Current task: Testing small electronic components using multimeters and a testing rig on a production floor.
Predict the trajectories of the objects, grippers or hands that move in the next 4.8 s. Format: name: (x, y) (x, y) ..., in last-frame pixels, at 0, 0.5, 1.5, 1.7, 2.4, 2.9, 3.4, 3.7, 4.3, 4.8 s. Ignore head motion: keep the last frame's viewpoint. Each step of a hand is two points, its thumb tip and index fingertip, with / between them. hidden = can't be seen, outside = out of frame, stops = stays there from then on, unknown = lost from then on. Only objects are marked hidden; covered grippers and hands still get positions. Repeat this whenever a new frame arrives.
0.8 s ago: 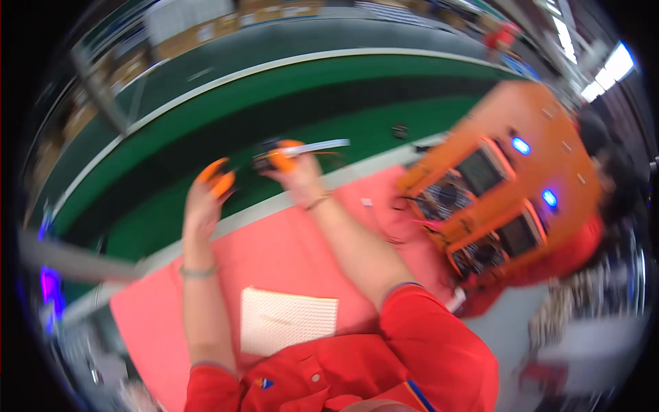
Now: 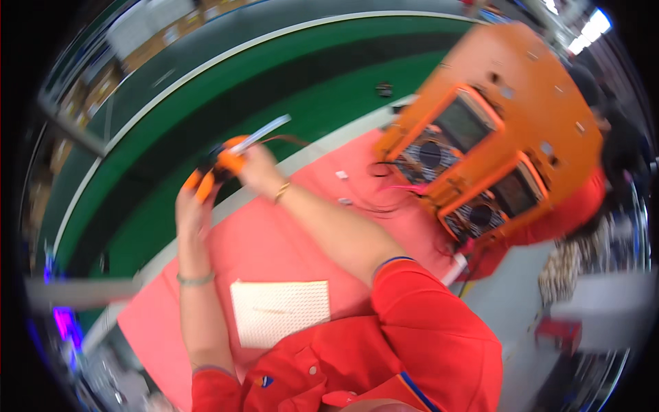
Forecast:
black test clamp with white tube and wires: (227, 153) (230, 153) (255, 130) (253, 134) (231, 152) (222, 158) (243, 138) (227, 157) (256, 131) (248, 146)
small black electronic module: hidden hidden (204, 174) (299, 114) stops
small black electronic module: (209, 170) (206, 164) (240, 143) (238, 146) (229, 155) hidden hidden hidden (179, 179) (170, 181)
small black electronic module: hidden (103, 261) (103, 261) (103, 261) (189, 165) (211, 171) (191, 179) (195, 179) (222, 150) (222, 164)
left hand: (211, 176)/(212, 164) (214, 171)/(211, 161) (218, 167)/(209, 159) (198, 174)/(180, 164) (188, 170)/(183, 156) (211, 179)/(213, 166) (208, 174)/(210, 163) (215, 176)/(215, 164) (190, 175)/(192, 153) (178, 174)/(189, 157)
right hand: (224, 159)/(224, 154) (232, 157)/(231, 148) (254, 131)/(252, 123) (255, 134)/(254, 127) (228, 160)/(227, 143) (225, 161)/(226, 153) (241, 137)/(238, 139) (226, 162)/(227, 154) (253, 131)/(254, 120) (242, 151)/(246, 134)

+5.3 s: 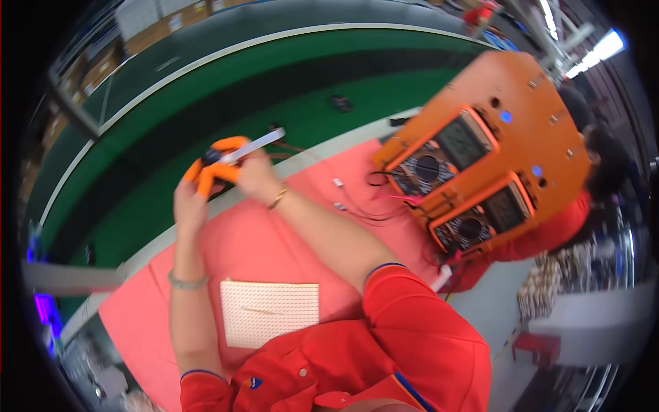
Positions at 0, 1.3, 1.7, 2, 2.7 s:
black test clamp with white tube and wires: (218, 158) (252, 130) (256, 129) (257, 130) (235, 144)
small black electronic module: hidden (192, 165) (179, 166) (206, 164) (218, 169)
left hand: (210, 171)/(212, 160) (187, 169)/(191, 156) (170, 169)/(192, 148) (200, 162)/(197, 153) (141, 204)/(130, 191)
right hand: (215, 170)/(218, 148) (247, 136)/(248, 126) (255, 131)/(254, 124) (256, 132)/(255, 125) (239, 146)/(235, 135)

